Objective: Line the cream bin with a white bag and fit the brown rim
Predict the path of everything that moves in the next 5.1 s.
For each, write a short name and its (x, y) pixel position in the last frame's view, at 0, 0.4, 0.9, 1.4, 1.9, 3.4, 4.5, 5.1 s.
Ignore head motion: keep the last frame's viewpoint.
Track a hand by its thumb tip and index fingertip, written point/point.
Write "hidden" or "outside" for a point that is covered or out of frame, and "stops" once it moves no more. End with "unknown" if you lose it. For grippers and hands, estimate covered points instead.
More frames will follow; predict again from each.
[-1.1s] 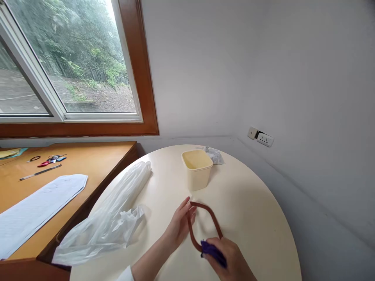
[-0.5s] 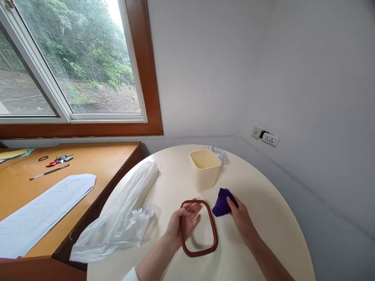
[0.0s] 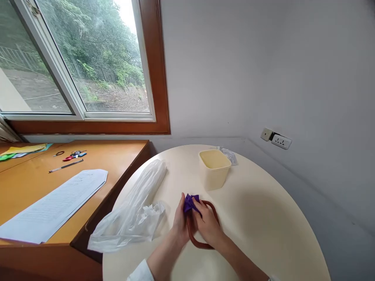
brown plastic rim: (203, 225) (202, 223) (202, 221) (199, 218) (201, 224) (248, 214) (254, 215) (254, 215)
purple cloth: (191, 204) (190, 221) (192, 242) (215, 231) (215, 212) (268, 216) (251, 170) (249, 174)
cream plastic bin: (215, 169) (215, 169) (215, 169) (215, 169) (215, 169) (215, 169) (234, 170) (231, 171)
left hand: (187, 193)/(200, 199) (192, 201)/(198, 195) (194, 203)/(197, 194) (191, 202)/(196, 191) (195, 206)/(201, 196) (195, 204)/(197, 199) (194, 204)/(195, 200) (193, 204)/(194, 202)
right hand: (194, 210)/(189, 197) (194, 231)/(184, 217) (205, 257)/(192, 252) (229, 247)/(216, 244) (225, 222)/(215, 219) (262, 215)/(270, 225) (248, 172)/(249, 174) (244, 175)/(245, 176)

